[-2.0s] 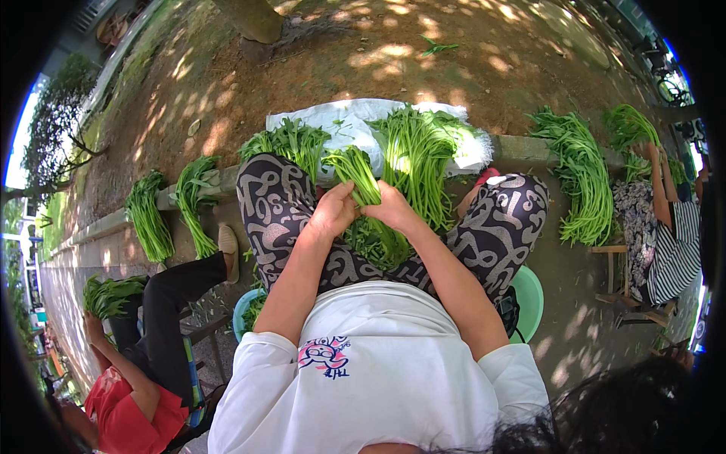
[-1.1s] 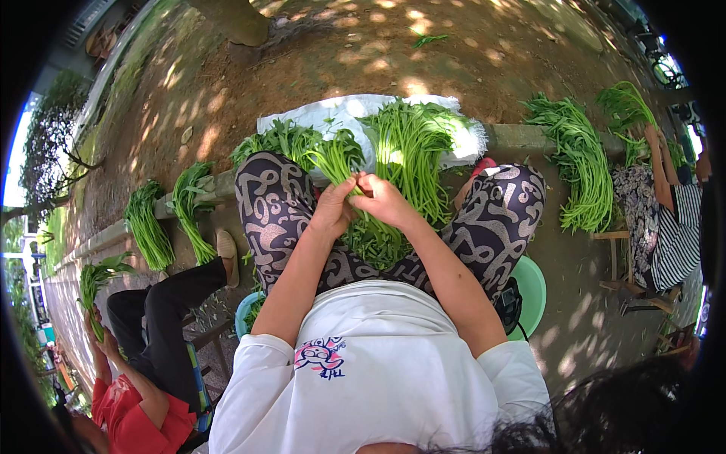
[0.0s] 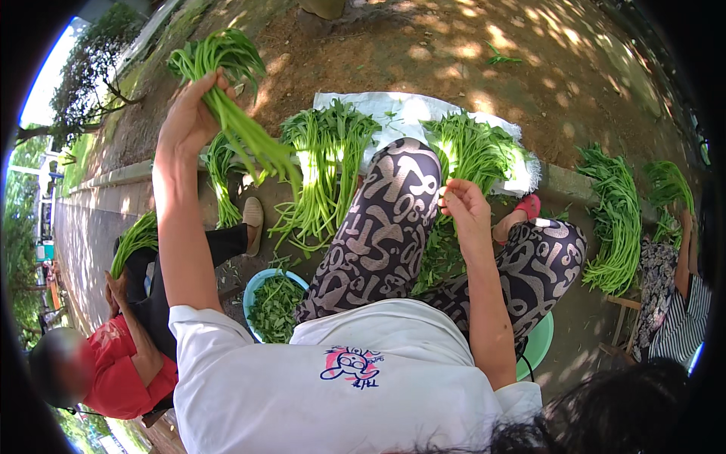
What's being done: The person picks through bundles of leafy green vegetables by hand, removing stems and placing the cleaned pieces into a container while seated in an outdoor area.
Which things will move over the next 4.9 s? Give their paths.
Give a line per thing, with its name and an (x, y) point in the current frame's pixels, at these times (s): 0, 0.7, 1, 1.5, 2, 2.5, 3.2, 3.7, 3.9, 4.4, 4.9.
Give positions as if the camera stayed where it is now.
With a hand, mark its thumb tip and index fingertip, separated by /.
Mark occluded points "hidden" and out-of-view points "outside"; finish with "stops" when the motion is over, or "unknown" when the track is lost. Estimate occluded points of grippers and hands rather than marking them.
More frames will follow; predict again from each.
bunch of water spinach: (225, 100) (295, 116) (357, 160) (337, 145) (361, 155) (373, 156) (378, 139) stops
left hand: (211, 74)/(223, 72) (311, 131)/(305, 131) (370, 178)/(357, 180) (340, 144)/(339, 144) (378, 165)/(366, 160) (384, 175)/(369, 166) (340, 118)/(332, 110) (465, 160)/(462, 155) (449, 178)/(444, 173) (455, 188)/(446, 173) (468, 189)/(454, 182)
right hand: (449, 194)/(447, 184) (448, 202)/(446, 192) (445, 208)/(447, 198) (443, 210)/(444, 200) (449, 212)/(452, 206) (445, 212)/(447, 207) (406, 238)/(409, 225) (399, 245)/(402, 234) (401, 245)/(401, 239) (409, 262)/(407, 256) (417, 261)/(417, 253)

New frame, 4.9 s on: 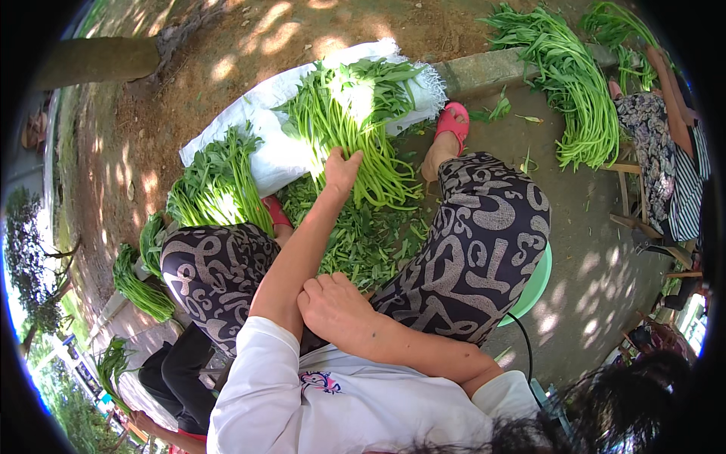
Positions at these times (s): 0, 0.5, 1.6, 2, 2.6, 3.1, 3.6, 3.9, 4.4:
bunch of water spinach: hidden hidden (372, 151) (366, 149) (394, 129) (433, 112) (439, 105) (393, 123) (273, 160)
left hand: (363, 153)/(346, 152) (369, 144)/(338, 145) (352, 145)/(347, 144) (362, 137)/(376, 141) (363, 151)/(363, 133) (370, 150)/(359, 128) (314, 183)/(319, 187) outside outside
right hand: (318, 310)/(315, 301) (327, 297)/(325, 288) (390, 167)/(396, 163) (346, 180)/(381, 137) (381, 147)/(389, 139) (413, 115)/(415, 104) (417, 111)/(417, 97) (383, 125)/(376, 109) (251, 182)/(253, 153)

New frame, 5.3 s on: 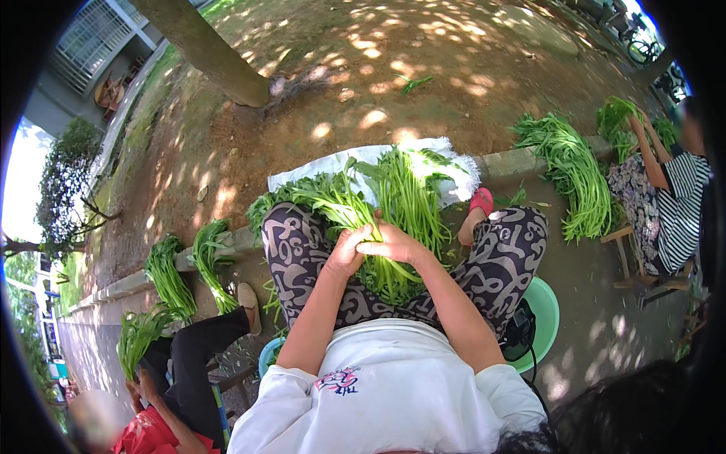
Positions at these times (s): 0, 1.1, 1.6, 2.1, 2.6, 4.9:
bunch of water spinach: (361, 225) (362, 228) (366, 227) (369, 225) (375, 225) (397, 219)
left hand: (367, 225)/(378, 217) (366, 221)/(369, 215) (367, 225)/(373, 217) (367, 226)/(370, 214) (366, 224)/(370, 217) (363, 230)/(364, 225)
right hand: (360, 248)/(356, 232) (370, 236)/(374, 232) (379, 235)/(380, 230) (378, 230)/(385, 225) (391, 217)/(390, 216) (399, 213)/(399, 215)

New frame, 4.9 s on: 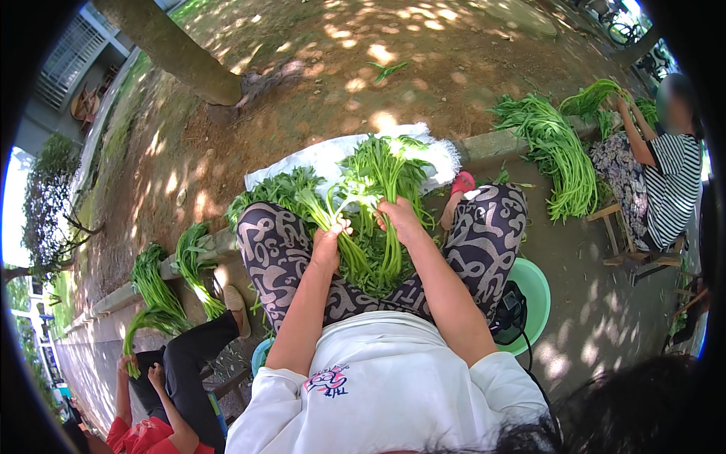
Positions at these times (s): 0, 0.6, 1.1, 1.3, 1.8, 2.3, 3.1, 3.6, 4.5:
bunch of water spinach: (374, 210) (377, 203) (360, 220) (361, 219) (369, 216) (383, 207) (362, 219) stops
left hand: (340, 224)/(341, 218) (339, 219)/(343, 212) (351, 225)/(352, 219) (352, 224)/(351, 217) (349, 223)/(347, 217) (340, 220)/(340, 216) (356, 227)/(355, 219) (352, 226)/(349, 218) (357, 230)/(355, 220)
right hand: (375, 204)/(376, 205) (376, 203)/(378, 203) (359, 224)/(356, 220) (362, 223)/(359, 219) (366, 217)/(365, 215) (384, 199)/(385, 198) (364, 227)/(359, 221) (360, 227)/(357, 219) (357, 226)/(357, 224)

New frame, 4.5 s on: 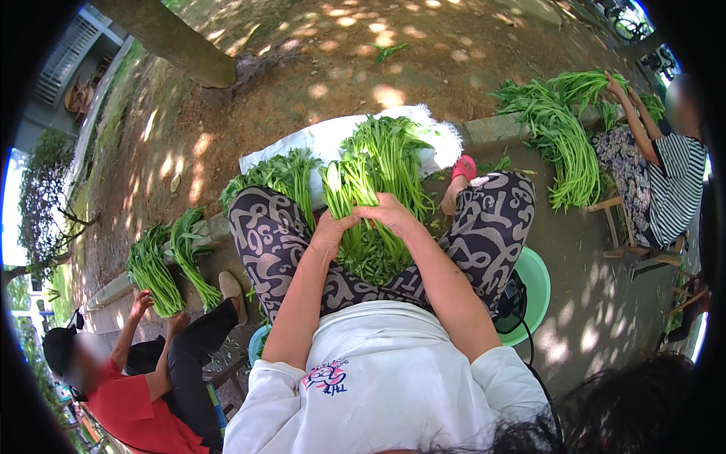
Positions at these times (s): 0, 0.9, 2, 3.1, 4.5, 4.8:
bunch of water spinach: (358, 202) (366, 203) (408, 192) (371, 196) (389, 188) (434, 176)
left hand: (358, 214)/(355, 204) (349, 207)/(351, 202) (337, 208)/(338, 206) (349, 220)/(348, 216) (343, 219)/(341, 212) (337, 211)/(332, 209)
right hand: (357, 210)/(358, 208) (364, 207)/(367, 200) (400, 181)/(404, 177) (374, 205)/(378, 206) (397, 187)/(399, 184) (420, 168)/(423, 166)

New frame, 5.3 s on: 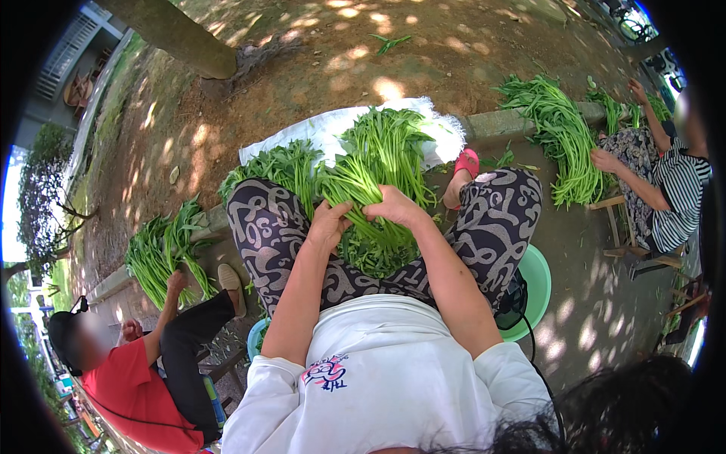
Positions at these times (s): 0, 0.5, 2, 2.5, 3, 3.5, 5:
bunch of water spinach: (365, 202) (367, 199) (392, 176) (364, 197) (372, 188) (351, 206) (334, 184)
left hand: (351, 201)/(348, 194) (354, 201)/(351, 196) (349, 201)/(351, 195) (351, 199)/(357, 193) (392, 221)/(375, 189) (356, 190)/(359, 190) (347, 192)/(347, 195)
right hand: (367, 211)/(367, 203) (366, 210)/(366, 198) (381, 187)/(383, 178) (358, 220)/(359, 194) (363, 194)/(360, 182) (353, 178)/(365, 171) (386, 183)/(383, 174)

